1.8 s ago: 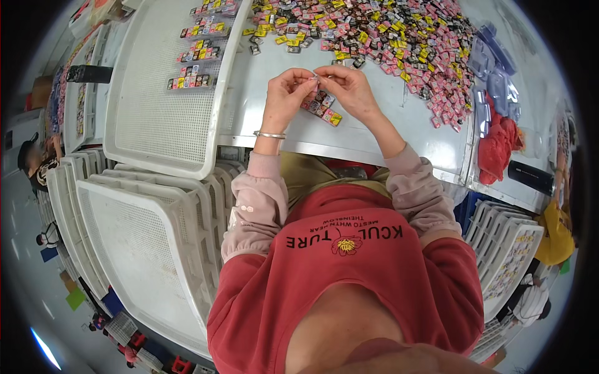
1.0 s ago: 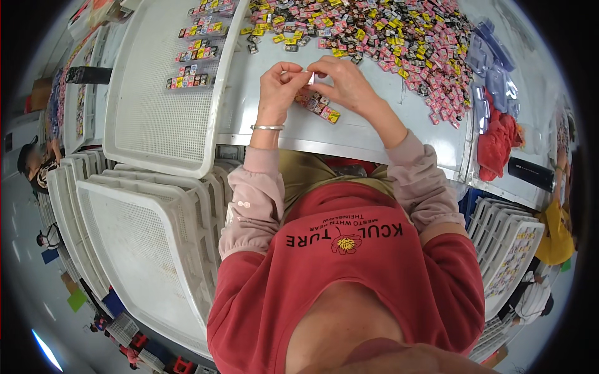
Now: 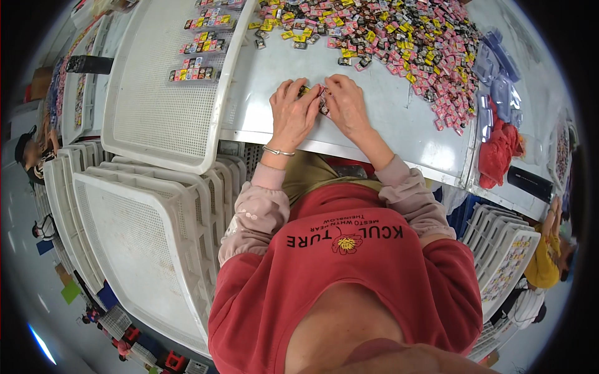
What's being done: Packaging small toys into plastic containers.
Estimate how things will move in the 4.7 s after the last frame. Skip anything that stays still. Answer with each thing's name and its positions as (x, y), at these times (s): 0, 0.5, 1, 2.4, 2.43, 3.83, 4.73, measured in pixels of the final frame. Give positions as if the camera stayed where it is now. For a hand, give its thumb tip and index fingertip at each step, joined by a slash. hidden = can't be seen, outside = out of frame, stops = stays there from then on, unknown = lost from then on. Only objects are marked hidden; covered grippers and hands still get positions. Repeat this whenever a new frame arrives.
clear blister pack filled with toys: (320, 100) (320, 100) (320, 100) (344, 92) (345, 94) (332, 120) (319, 118)
left hand: (316, 103)/(318, 86) (316, 95)/(318, 87) (316, 103)/(322, 94) (306, 93)/(303, 90) (308, 94)/(307, 91) (323, 118)/(322, 108) (316, 112)/(316, 105)
right hand: (330, 95)/(327, 79) (347, 88)/(342, 78) (356, 94)/(349, 86) (332, 123)/(340, 81) (334, 123)/(341, 81) (344, 112)/(344, 96) (334, 98)/(331, 89)

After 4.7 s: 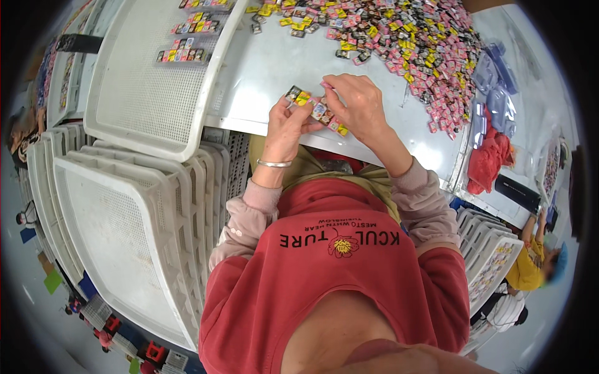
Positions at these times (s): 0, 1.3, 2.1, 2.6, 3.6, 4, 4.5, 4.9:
clear blister pack filled with toys: (316, 109) (320, 101) (317, 106) (319, 102) (301, 97) (289, 62) (296, 10) outside
left hand: (310, 103)/(310, 96) (306, 94)/(310, 86) (306, 95)/(311, 86) (307, 93)/(313, 85) (289, 89)/(295, 80) (259, 57)/(281, 47) (256, 11)/(283, 2) (313, 7)/(327, 14)
right hand: (331, 90)/(328, 81) (332, 82)/(330, 75) (332, 95)/(331, 85) (321, 92)/(324, 85) (312, 84)/(310, 80) (309, 80)/(317, 53) (315, 24)/outside outside

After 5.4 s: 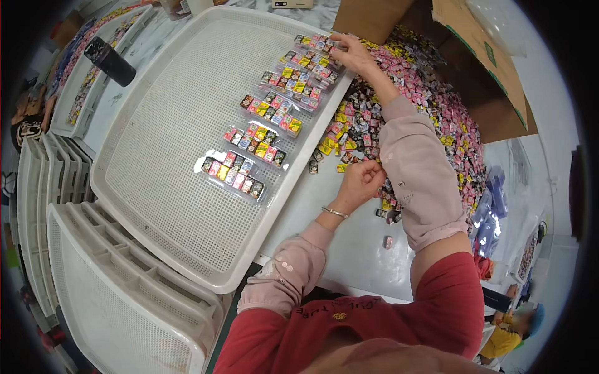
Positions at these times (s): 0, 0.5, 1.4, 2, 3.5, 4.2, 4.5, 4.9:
left hand: (382, 174)/(382, 180) (387, 169)/(378, 177) (393, 165)/(387, 157) (397, 161)/(394, 154) (391, 164)/(383, 152) (367, 178)/(364, 180) (379, 244)/(381, 232) (380, 238)/(382, 230)
right hand: (332, 53)/(331, 38) (345, 59)/(338, 50) (299, 131)/(314, 119) (291, 151)/(297, 135) (299, 140)/(295, 119) (430, 248)/(432, 242) (400, 253)/(403, 246) (389, 240)/(390, 231)

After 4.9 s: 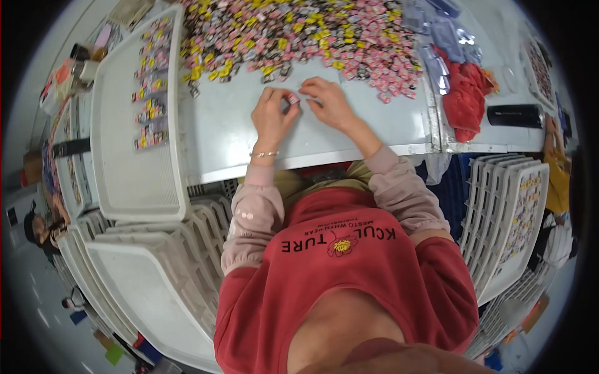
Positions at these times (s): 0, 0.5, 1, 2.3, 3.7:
clear plastic blister tray: hidden (429, 61) (430, 66) (303, 114) (303, 114)
small pink toy block: (292, 98) (295, 83) (289, 71) stops
small pink toy block: hidden hidden (326, 62) (306, 69) (282, 105)
left hand: (296, 104)/(291, 95) (301, 85)/(297, 74) (281, 117)/(282, 113) (298, 135)/(301, 125) (274, 101)/(278, 95)
right hand: (311, 100)/(302, 91) (422, 75)/(426, 69) (429, 72)/(429, 74) (305, 71)/(307, 64) (289, 101)/(281, 91)

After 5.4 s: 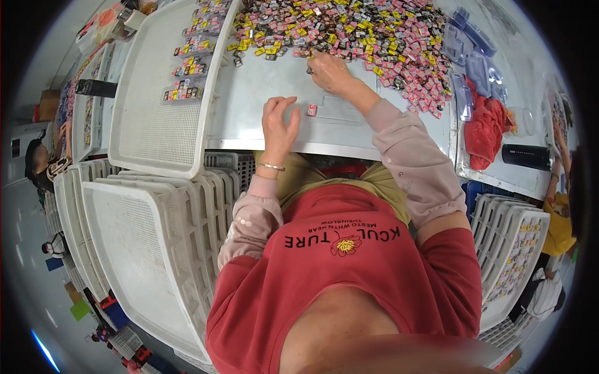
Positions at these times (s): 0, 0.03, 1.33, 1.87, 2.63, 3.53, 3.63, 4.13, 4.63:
small black toy block: (310, 69) (310, 71) (320, 110) (321, 111) (320, 104) (326, 95) (322, 100) (320, 94) (317, 95)
left hand: (299, 111)/(296, 99) (297, 106)/(295, 95) (314, 124)/(316, 111) (316, 124)/(315, 114) (312, 103)/(316, 98) (291, 103)/(293, 98) (298, 111)/(299, 106) (314, 100)/(314, 96) (306, 92)/(310, 88)
right hand: (315, 71)/(313, 66) (316, 71)/(313, 66) (326, 111)/(323, 105) (315, 105)/(314, 102) (327, 103)/(322, 91) (329, 92)/(324, 81) (325, 97)/(320, 87) (329, 94)/(325, 91) (330, 92)/(322, 90)

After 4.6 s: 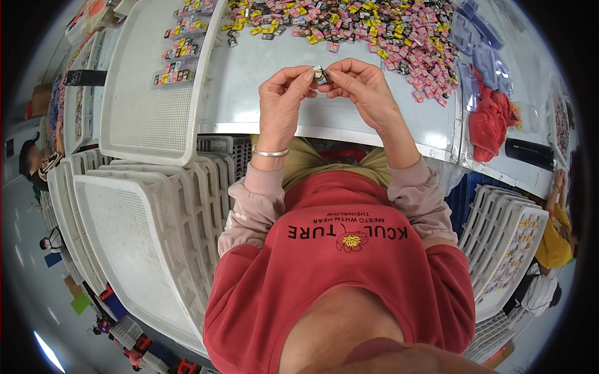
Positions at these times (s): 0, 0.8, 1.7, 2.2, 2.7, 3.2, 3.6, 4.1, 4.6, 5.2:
small black toy block: (320, 76) (323, 88) (317, 92) (311, 92) (311, 92) hidden hidden hidden hidden hidden
small yellow toy block: hidden hidden hidden (378, 56) (350, 73) (316, 94) hidden hidden hidden (306, 94)
small dark toy block: hidden hidden hidden hidden hidden hidden hidden hidden outside (359, 16)
left hand: (308, 73)/(312, 68) (308, 107)/(314, 94) (310, 111)/(316, 98) (305, 110)/(312, 97) (279, 76)/(282, 67) (314, 116)/(312, 96) (315, 117)/(312, 95) (319, 116)/(314, 92) (318, 114)/(312, 90) (309, 97)/(302, 81)
right hand: (335, 73)/(326, 71) (326, 85)/(321, 79) (322, 90)/(316, 85) (383, 54)/(378, 48) (346, 77)/(344, 69) (319, 90)/(320, 87) (320, 94)/(314, 89) (369, 17)/(366, 11) (369, 0)/outside (364, 24)/(360, 13)

